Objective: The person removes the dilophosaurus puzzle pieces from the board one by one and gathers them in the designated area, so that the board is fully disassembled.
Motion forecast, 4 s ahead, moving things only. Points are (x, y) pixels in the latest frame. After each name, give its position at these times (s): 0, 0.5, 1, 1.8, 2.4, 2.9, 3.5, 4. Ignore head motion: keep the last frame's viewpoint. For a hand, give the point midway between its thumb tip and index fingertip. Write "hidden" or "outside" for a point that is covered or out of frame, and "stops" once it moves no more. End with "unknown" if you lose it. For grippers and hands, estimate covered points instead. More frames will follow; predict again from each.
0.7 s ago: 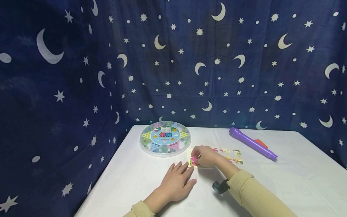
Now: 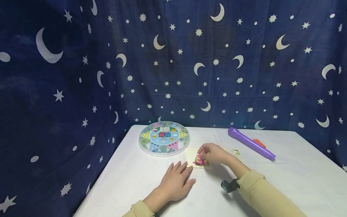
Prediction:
pink and green corner puzzle piece: (199, 159) (209, 160) (216, 166) (218, 166) hidden hidden hidden hidden
right hand: (201, 157) (209, 159) (217, 164) (219, 165) (210, 161) (203, 163) stops

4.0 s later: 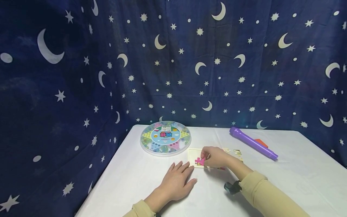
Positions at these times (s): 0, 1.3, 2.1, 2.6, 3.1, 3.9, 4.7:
pink edge puzzle piece: (200, 162) (217, 160) (229, 167) (231, 169) hidden hidden hidden
right hand: (205, 163) (218, 161) (231, 166) (234, 169) (220, 165) (208, 163) (208, 162)

